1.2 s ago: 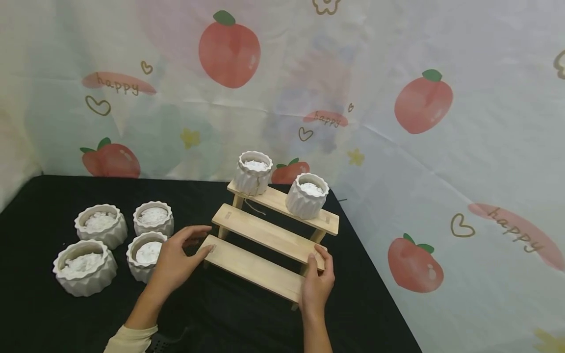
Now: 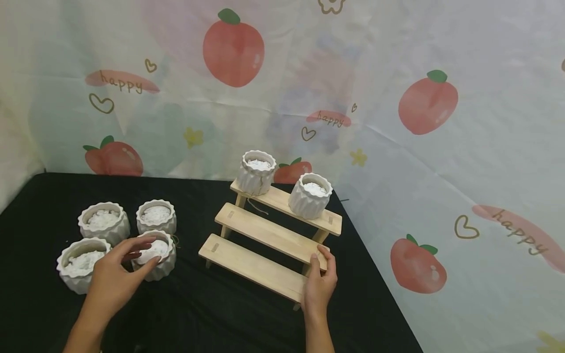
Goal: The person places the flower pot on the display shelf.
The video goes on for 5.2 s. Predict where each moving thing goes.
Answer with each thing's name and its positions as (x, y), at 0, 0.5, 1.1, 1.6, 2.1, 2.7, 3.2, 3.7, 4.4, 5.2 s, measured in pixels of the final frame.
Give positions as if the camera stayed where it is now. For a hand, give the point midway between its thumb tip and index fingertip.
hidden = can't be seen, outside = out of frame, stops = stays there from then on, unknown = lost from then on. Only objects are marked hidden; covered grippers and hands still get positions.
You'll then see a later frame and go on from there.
left hand: (169, 248) (152, 250) (121, 250) (101, 253) (90, 254) (94, 256) (102, 261) (102, 262) (95, 263) (95, 263)

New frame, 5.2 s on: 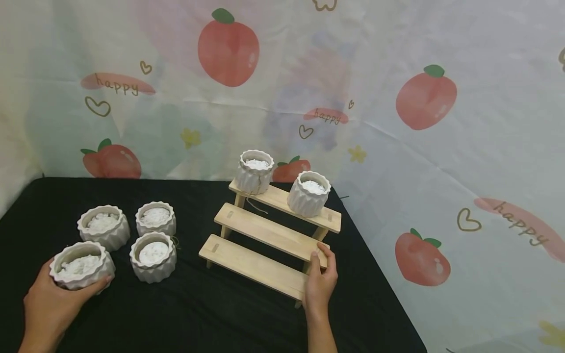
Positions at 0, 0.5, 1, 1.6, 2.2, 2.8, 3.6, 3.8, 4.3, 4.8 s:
white ribbed flower pot: (82, 268) (82, 267) (82, 264) (83, 256) (90, 251) (104, 245) (123, 238) (127, 236) (132, 231) (138, 229)
left hand: (96, 266) (95, 265) (96, 262) (97, 255) (106, 248) (121, 243) (140, 236) (144, 234) (148, 231) (155, 228)

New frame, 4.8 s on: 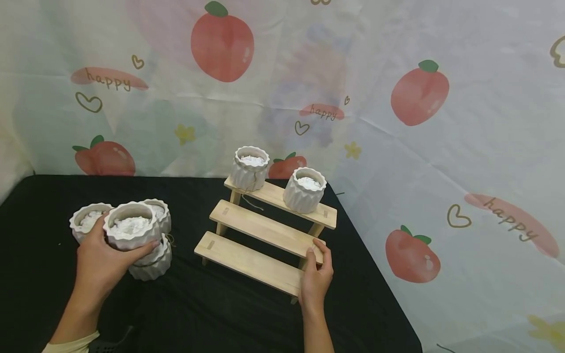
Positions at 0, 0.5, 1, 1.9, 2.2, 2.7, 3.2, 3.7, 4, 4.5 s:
white ribbed flower pot: (132, 227) (142, 224) (149, 222) (167, 219) (172, 216) (186, 212) (196, 210) (206, 208) (212, 206) (220, 205)
left hand: (149, 226) (159, 223) (167, 220) (182, 218) (186, 216) (200, 212) (211, 210) (221, 209) (228, 208) (235, 206)

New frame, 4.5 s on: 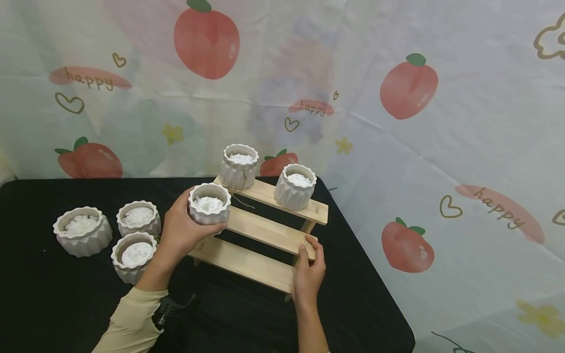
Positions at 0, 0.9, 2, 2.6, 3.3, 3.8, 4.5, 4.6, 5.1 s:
white ribbed flower pot: (209, 205) (223, 205) (235, 204) (237, 208) stops
left hand: (225, 206) (238, 205) (250, 205) (251, 207) stops

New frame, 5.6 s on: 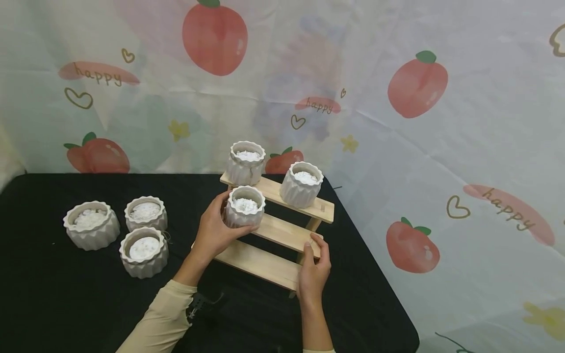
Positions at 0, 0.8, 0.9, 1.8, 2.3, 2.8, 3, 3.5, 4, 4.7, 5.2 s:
left hand: (254, 208) (245, 214) (243, 214) (229, 218) (217, 221) (205, 224) (201, 225) (186, 225) (172, 228) (154, 230) (155, 238)

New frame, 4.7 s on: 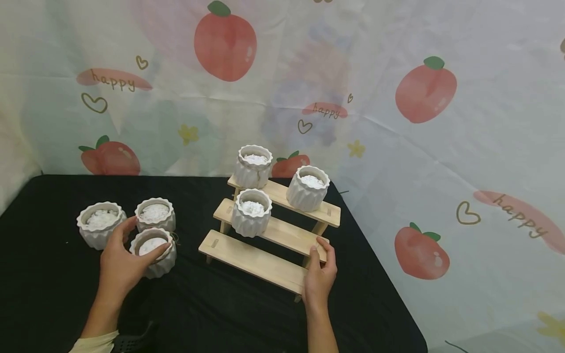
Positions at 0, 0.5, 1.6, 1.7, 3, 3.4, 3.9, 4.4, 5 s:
left hand: (162, 231) (163, 239) (167, 248) (167, 248) (167, 251) (167, 251) (167, 250) (168, 243) (171, 242)

